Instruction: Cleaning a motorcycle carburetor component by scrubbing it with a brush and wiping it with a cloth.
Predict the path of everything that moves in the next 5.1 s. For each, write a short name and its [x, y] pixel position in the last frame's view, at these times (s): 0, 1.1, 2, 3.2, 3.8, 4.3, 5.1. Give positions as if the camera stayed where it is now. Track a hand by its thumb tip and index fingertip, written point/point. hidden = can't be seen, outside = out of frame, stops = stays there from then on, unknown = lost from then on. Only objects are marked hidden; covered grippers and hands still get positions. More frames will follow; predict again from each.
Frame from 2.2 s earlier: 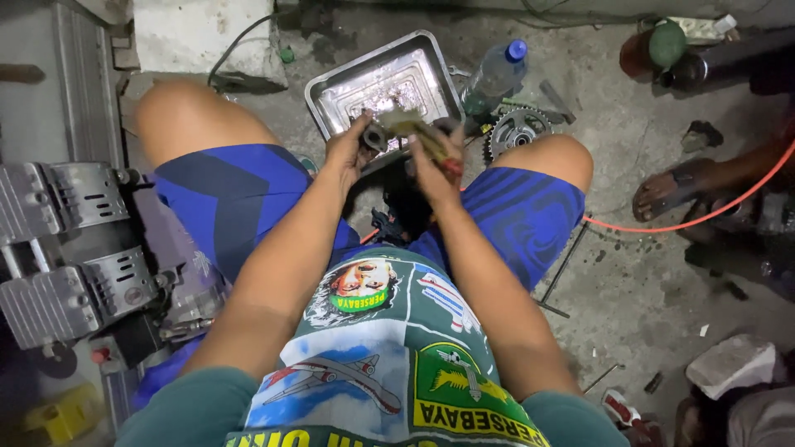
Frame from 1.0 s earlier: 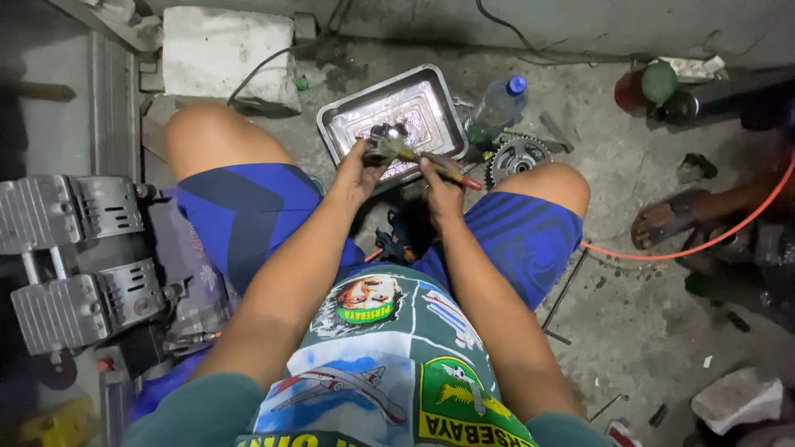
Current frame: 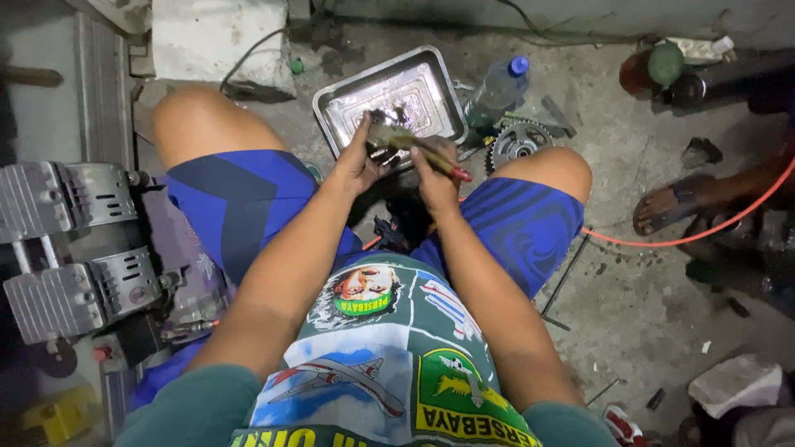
metal carburetor part: [379, 137] [383, 148] [379, 135] [377, 147] [377, 154] [378, 154] [380, 146]
yellow paintbrush with red tip: [420, 149] [433, 148] [424, 155] [418, 160] [421, 163] [416, 168] [402, 170]
left hand: [366, 111]/[382, 127] [358, 114]/[396, 143] [358, 106]/[388, 116] [371, 112]/[384, 127] [378, 128]/[389, 153] [379, 122]/[387, 150] [370, 115]/[389, 139]
right hand: [409, 150]/[423, 145] [421, 147]/[437, 138] [416, 152]/[422, 143] [405, 162]/[412, 150] [407, 163]/[412, 155] [404, 167]/[410, 157] [387, 170]/[394, 160]

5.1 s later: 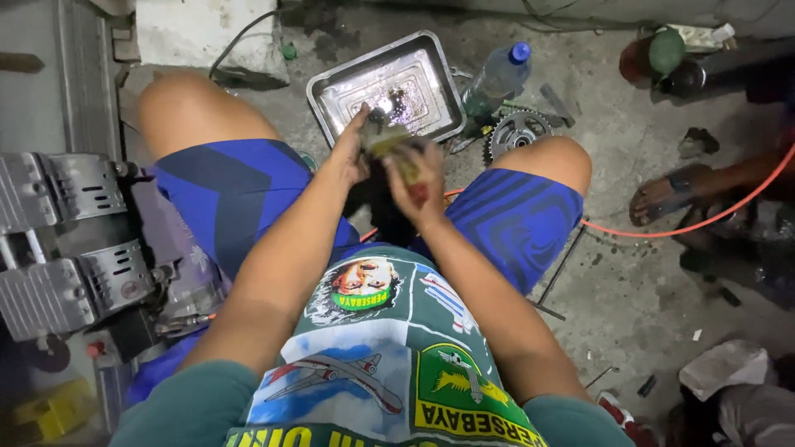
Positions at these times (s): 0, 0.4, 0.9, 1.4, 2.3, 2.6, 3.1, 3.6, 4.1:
left hand: [368, 102]/[387, 127] [363, 95]/[372, 118] [364, 111]/[374, 110] [362, 113]/[377, 114] [360, 111]/[380, 111] stops

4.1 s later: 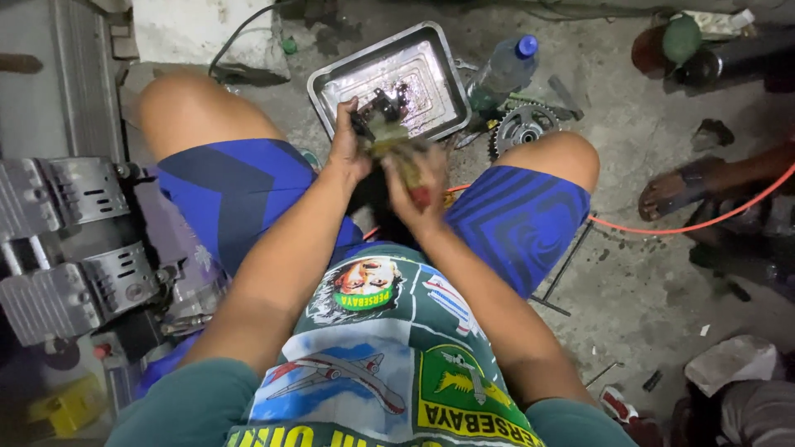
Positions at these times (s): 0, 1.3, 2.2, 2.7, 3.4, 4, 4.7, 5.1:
metal carburetor part: [370, 124] [364, 132] [366, 123] [367, 128] [366, 129] [381, 130] [388, 125] [391, 130]
yellow paintbrush with red tip: [404, 163] [414, 148] [421, 148] [418, 150] [420, 154] [420, 146] [442, 151] [448, 143]
left hand: [362, 100]/[388, 106] [352, 104]/[376, 106] [347, 99]/[377, 102] [345, 103]/[369, 108] [351, 105]/[366, 114] [379, 116]/[383, 114] [385, 111]/[382, 105] [377, 106]/[376, 108]
right hand: [389, 155]/[407, 148] [393, 153]/[409, 145] [411, 142]/[426, 139] [405, 149]/[420, 141] [413, 147]/[426, 152] [409, 144]/[421, 140] [432, 138]/[446, 141] [439, 133]/[450, 138]

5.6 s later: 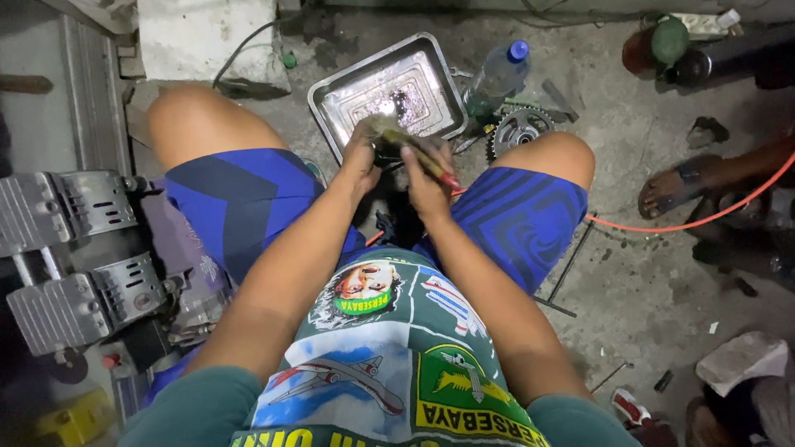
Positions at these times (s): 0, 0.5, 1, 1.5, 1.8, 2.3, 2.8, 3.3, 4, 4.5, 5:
metal carburetor part: [384, 140] [384, 134] [385, 142] [384, 144] [386, 145] [386, 152] [383, 151] [388, 153] [390, 151] [390, 133] [380, 107]
yellow paintbrush with red tip: [416, 151] [432, 143] [427, 155] [423, 154] [426, 149] [421, 154] [426, 151] [430, 144] [428, 149] [518, 82] [476, 90]
left hand: [373, 117]/[377, 115] [366, 108]/[374, 109] [365, 110]/[371, 124] [373, 111]/[371, 118] [381, 118]/[385, 120] [387, 126]/[381, 127] [387, 122]/[381, 125] [390, 128]/[381, 129] [387, 121]/[382, 124] [374, 85]/[403, 95] [384, 28]/[405, 67]
right hand: [409, 147]/[419, 147] [423, 143]/[436, 144] [412, 150]/[424, 146] [412, 151]/[428, 144] [417, 147]/[424, 148] [406, 151]/[416, 145] [410, 146]/[424, 141] [416, 147]/[426, 142] [423, 146]/[440, 143] [483, 82]/[504, 74] [427, 83]/[433, 55]

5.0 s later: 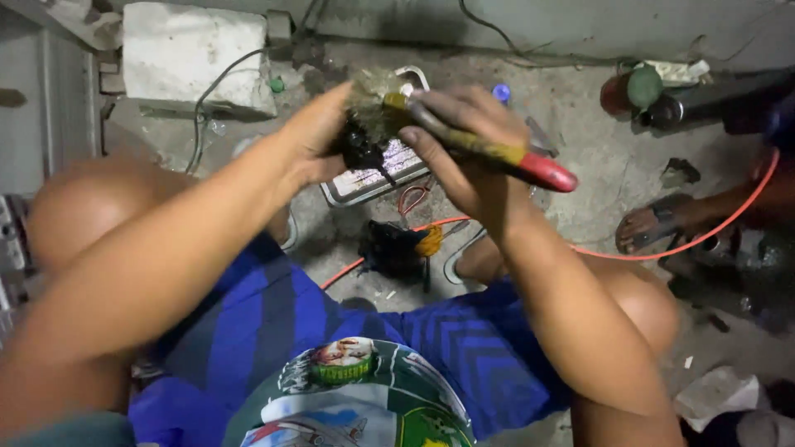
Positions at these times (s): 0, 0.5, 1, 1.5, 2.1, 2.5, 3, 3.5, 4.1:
metal carburetor part: [366, 138] [375, 132] [385, 134] [379, 150] [379, 142] [374, 143] [378, 166] [377, 164] [375, 174]
yellow paintbrush with red tip: [460, 137] [443, 151] [450, 159] [438, 158] [445, 139] [449, 142] [452, 153] [447, 152] [426, 176]
left hand: [374, 64]/[394, 101] [373, 80]/[382, 82] [366, 90]/[375, 103] [392, 85]/[378, 118] [400, 100]/[396, 122] [395, 106]/[386, 126] [398, 133]/[384, 148] [407, 129]/[396, 148] [402, 144]/[389, 158]
right hand: [413, 126]/[420, 99] [415, 142]/[424, 124] [425, 153]/[434, 132] [410, 158]/[408, 143] [416, 139]/[415, 120] [416, 140]/[415, 120] [415, 159]/[410, 137] [423, 160]/[415, 138] [406, 177]/[391, 153]

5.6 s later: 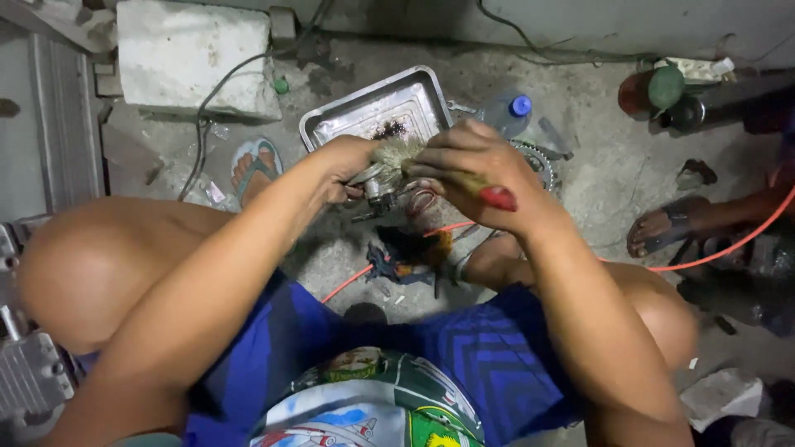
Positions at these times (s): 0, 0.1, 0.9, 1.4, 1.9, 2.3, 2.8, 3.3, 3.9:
metal carburetor part: [378, 186] [361, 186] [384, 155] [359, 172] [361, 188] [363, 195] [368, 183] [367, 176] [380, 179]
yellow paintbrush with red tip: [447, 176] [414, 210] [474, 117] [431, 172] [423, 194] [415, 211] [415, 206] [419, 196] [452, 155]
left hand: [386, 138]/[376, 157] [398, 139]/[385, 154] [392, 110]/[386, 128] [395, 108]/[387, 127] [378, 133]/[377, 142] [379, 142]/[380, 151] [390, 130]/[389, 145] [387, 120]/[387, 136] [399, 142]/[389, 159]
right hand: [420, 194]/[402, 164] [402, 204]/[390, 181] [429, 128]/[460, 105] [409, 165]/[423, 134] [405, 184]/[411, 166] [396, 214]/[402, 188] [404, 203]/[408, 169] [407, 191]/[414, 156] [433, 163]/[439, 131]

